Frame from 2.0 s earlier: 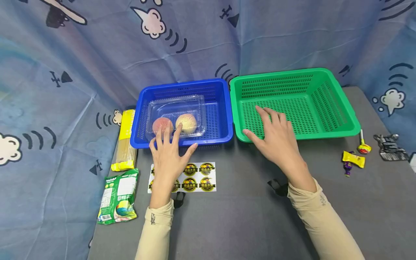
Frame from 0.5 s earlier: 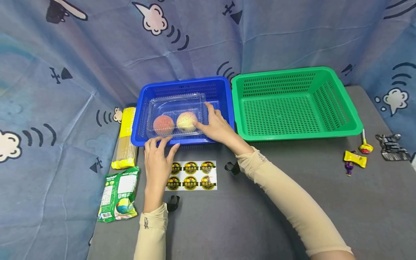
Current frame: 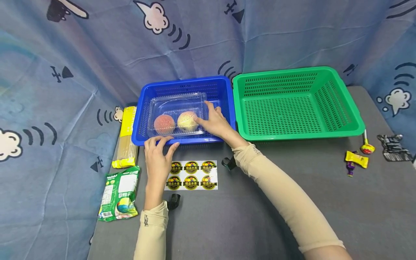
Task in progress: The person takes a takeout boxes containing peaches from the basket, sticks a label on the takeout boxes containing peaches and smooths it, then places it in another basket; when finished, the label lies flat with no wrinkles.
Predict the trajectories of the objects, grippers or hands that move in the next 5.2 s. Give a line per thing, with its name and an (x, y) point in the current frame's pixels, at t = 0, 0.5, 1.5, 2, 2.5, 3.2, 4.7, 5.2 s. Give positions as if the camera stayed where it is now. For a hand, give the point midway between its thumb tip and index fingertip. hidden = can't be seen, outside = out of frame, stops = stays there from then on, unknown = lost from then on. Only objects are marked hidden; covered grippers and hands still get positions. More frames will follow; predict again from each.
clear plastic takeout box with two peaches: (177, 115) (179, 114) (200, 99) (249, 108) (276, 140) (285, 171) (280, 175) (280, 175)
right hand: (207, 109) (207, 107) (237, 94) (292, 104) (324, 138) (334, 170) (321, 172) (320, 172)

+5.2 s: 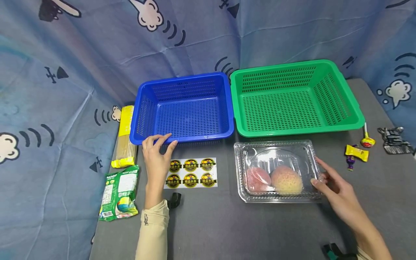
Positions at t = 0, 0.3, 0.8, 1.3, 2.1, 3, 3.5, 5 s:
white sheet of round labels: (183, 173) (183, 173) (183, 173) (183, 174) (189, 172) (193, 164) (208, 158) (214, 166)
round black and gold label: hidden hidden (158, 166) (159, 166) (162, 169) (171, 154) (193, 149) (212, 152)
left hand: (181, 138) (178, 138) (164, 152) (170, 163) (164, 166) (173, 154) (195, 150) (210, 148)
right hand: (320, 167) (319, 167) (320, 167) (320, 167) (326, 164) (268, 151) (236, 150) (227, 149)

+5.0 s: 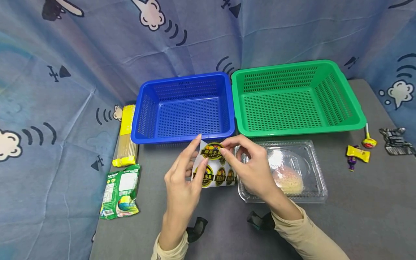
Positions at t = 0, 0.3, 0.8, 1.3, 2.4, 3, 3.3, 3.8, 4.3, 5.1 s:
white sheet of round labels: (214, 166) (212, 166) (199, 166) (198, 170) (197, 173) stops
round black and gold label: (212, 152) (218, 149) (250, 146) (268, 151) (281, 165) (278, 166) stops
left hand: (210, 148) (205, 148) (182, 151) (172, 158) (188, 161) (239, 168) (245, 170) stops
right hand: (228, 149) (234, 147) (265, 144) (282, 149) (292, 161) (289, 163) (287, 164) (287, 164) (287, 164) (290, 160)

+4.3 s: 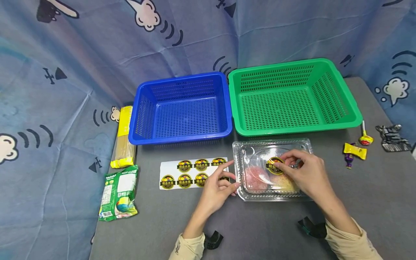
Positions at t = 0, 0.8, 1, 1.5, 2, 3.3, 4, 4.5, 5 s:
clear plastic takeout box with two peaches: (278, 170) (278, 170) (278, 170) (278, 170) (278, 170) (279, 170) (283, 176) (291, 149) (289, 112)
round black and gold label: (275, 166) (276, 167) (275, 166) (276, 166) (276, 166) (277, 168) (283, 175) (287, 145) (286, 109)
left hand: (244, 172) (244, 172) (244, 172) (244, 172) (244, 172) (250, 171) (251, 172) (248, 149) (250, 118)
right hand: (285, 163) (287, 159) (286, 158) (284, 160) (302, 154) (333, 126) (333, 126) (339, 125) (333, 127)

